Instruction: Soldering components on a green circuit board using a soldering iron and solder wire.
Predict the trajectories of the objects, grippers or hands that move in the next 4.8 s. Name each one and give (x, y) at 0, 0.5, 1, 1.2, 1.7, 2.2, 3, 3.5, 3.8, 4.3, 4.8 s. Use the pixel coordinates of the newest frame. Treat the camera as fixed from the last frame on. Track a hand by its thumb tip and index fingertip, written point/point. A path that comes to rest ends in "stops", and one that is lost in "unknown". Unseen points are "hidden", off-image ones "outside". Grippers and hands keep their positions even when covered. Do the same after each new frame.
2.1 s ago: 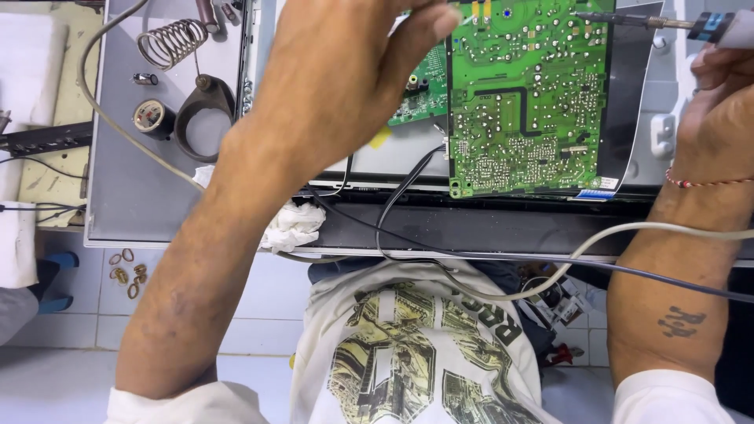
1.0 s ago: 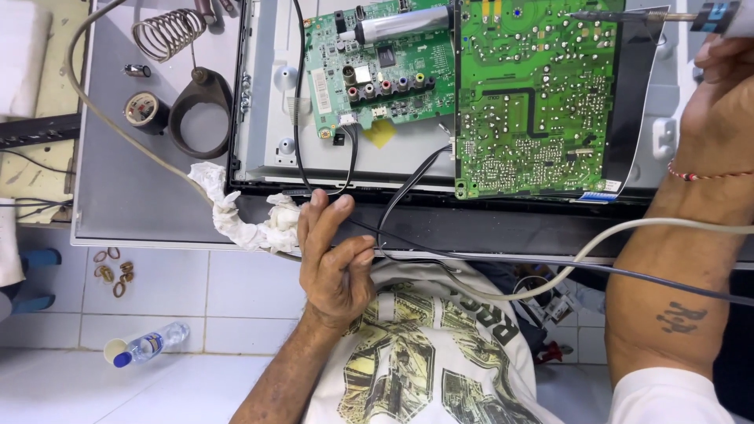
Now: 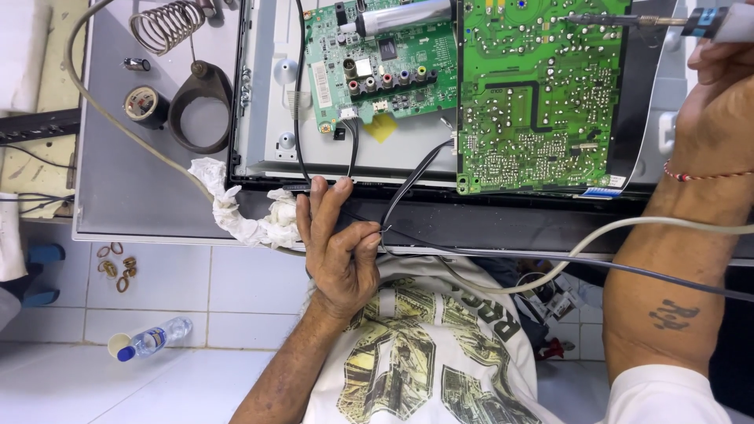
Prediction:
soldering iron: (674, 21) (672, 21) (669, 23) (670, 23) (669, 23) (668, 25) (675, 36) stops
right hand: outside/(713, 44) outside/(718, 31) outside/(733, 13) outside/(734, 14) outside/(737, 11) (753, 26)/(736, 13) outside/(710, 64) outside/(734, 20) outside/(739, 21) outside/(737, 19) outside/(740, 23)

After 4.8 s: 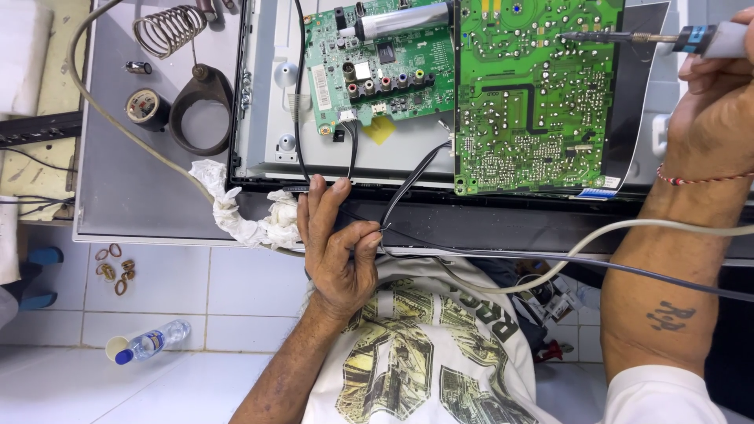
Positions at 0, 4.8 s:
short piece of solder wire: (388, 227) (445, 21)
left hand: (369, 237)/(374, 227) (411, 18)/(416, 19)

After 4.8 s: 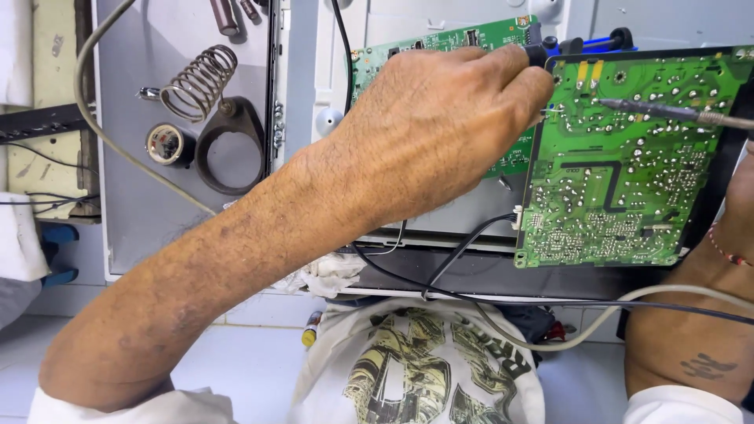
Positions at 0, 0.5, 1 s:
short piece of solder wire: (550, 110) (541, 93) (554, 90)
left hand: (504, 96)/(513, 101) (500, 83)/(501, 92) (496, 79)/(512, 91)

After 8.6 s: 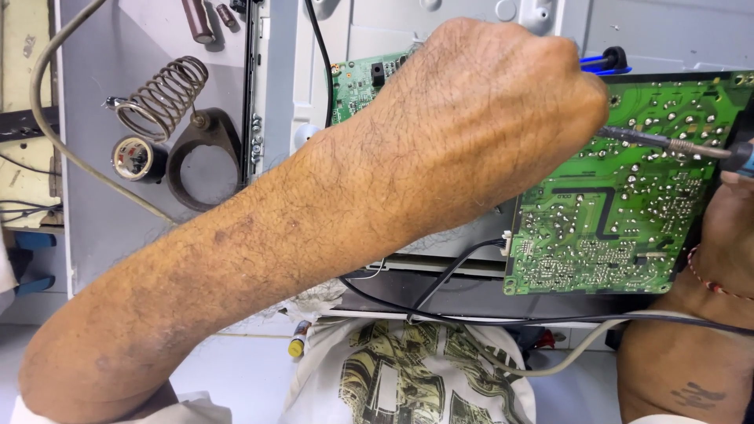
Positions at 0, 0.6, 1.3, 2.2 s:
left hand: (533, 110)/(533, 131) (528, 110)/(536, 133) (506, 104)/(546, 113) (504, 112)/(540, 120)

